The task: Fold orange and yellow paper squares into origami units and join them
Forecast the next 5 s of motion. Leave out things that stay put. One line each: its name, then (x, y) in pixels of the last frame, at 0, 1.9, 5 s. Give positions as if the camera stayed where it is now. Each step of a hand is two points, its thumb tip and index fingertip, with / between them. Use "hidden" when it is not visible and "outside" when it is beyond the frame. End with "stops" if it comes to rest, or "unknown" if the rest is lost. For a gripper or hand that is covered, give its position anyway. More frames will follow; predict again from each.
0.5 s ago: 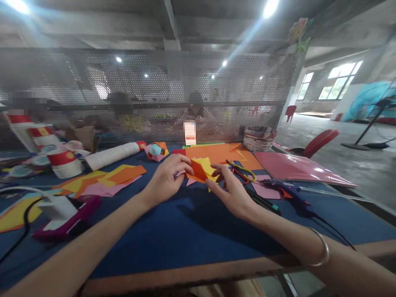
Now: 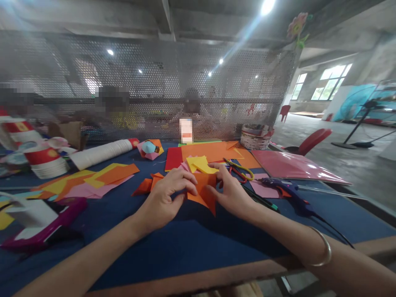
orange paper square: (202, 190) (193, 223) (203, 218)
right hand: (209, 186)/(207, 166) (205, 225)/(202, 232) (211, 224)/(206, 199)

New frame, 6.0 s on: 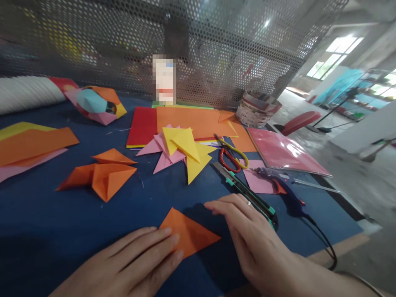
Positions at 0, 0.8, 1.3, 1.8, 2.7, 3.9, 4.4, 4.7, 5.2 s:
orange paper square: (180, 234) (173, 235) (166, 241) (167, 244) (175, 233) (172, 242) (174, 234) (176, 238) (181, 237)
right hand: (230, 224)/(203, 213) (202, 258)/(192, 268) (205, 257)/(183, 262) (205, 265)/(182, 261) (203, 272)/(179, 263) (201, 286)/(180, 263) (201, 284)/(188, 273) (208, 281)/(196, 272) (231, 270)/(206, 254)

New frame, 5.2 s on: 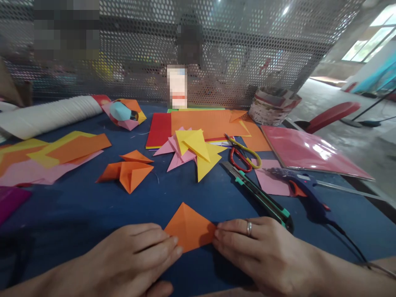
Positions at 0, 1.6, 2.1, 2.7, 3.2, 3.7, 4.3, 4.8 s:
orange paper square: (188, 229) (188, 237) (160, 237) (157, 230) (153, 255) (163, 228) (176, 215) (164, 232)
right hand: (235, 265)/(211, 248) (195, 222)/(197, 219) (194, 206)/(178, 214) (189, 221)/(174, 235) (184, 233)/(171, 240) (178, 223)/(186, 237) (194, 202)/(195, 213) (194, 209)/(186, 219)

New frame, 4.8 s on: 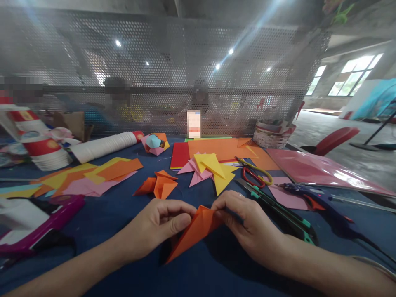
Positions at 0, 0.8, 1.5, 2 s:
left hand: (195, 217)/(201, 218) (200, 227)/(204, 219) (193, 203)/(190, 203) (196, 220)/(193, 210)
right hand: (219, 210)/(214, 218) (221, 214)/(203, 212) (221, 213)/(208, 209) (220, 232)/(205, 238)

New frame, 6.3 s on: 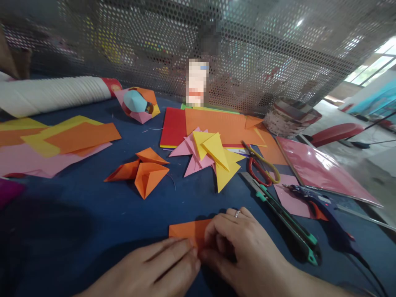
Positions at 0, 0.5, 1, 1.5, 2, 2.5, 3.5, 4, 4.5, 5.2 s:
orange paper square: (194, 235) (197, 240) (201, 239) (199, 239) (202, 237) (204, 241) (201, 244) (209, 242) (203, 243) (202, 246)
left hand: (185, 277)/(201, 265) (184, 289)/(200, 272) (183, 282)/(199, 271) outside/(202, 269) (194, 281)/(208, 265) outside/(203, 278) outside/(164, 289) outside/(217, 267) outside/(193, 279) outside/(160, 280)
right hand: (209, 250)/(211, 250) (224, 251)/(223, 249) (238, 245)/(233, 241) (230, 254)/(210, 259) (230, 272)/(214, 278) (232, 281)/(218, 276) (243, 287)/(211, 272) (235, 285)/(220, 280) (235, 284)/(221, 278) (236, 287)/(212, 276)

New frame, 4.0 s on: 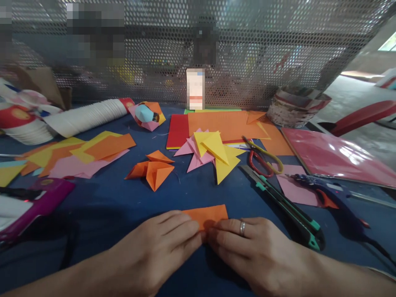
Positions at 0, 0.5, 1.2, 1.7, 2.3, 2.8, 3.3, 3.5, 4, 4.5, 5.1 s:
orange paper square: (204, 221) (200, 224) (199, 226) (200, 226) (199, 244) (208, 253) (208, 251) (217, 251) (212, 258) (202, 249) (202, 230)
left hand: (204, 281)/(209, 240) (175, 270)/(193, 252) (136, 258)/(165, 250) (183, 201)/(196, 196) (197, 214)/(203, 199) outside/(208, 193) (204, 251)/(219, 223) (193, 231)/(184, 240) (192, 281)/(209, 257) (172, 259)/(188, 256) (183, 224)/(177, 238)
right hand: (226, 256)/(217, 256) (226, 255)/(219, 255) (226, 257)/(209, 251) (210, 239)/(202, 202) (228, 228)/(213, 241) (222, 249)/(215, 258) (221, 246)/(219, 255) (225, 233)/(214, 240) (229, 240)/(210, 231) (224, 257)/(231, 264) (218, 221)/(231, 230)

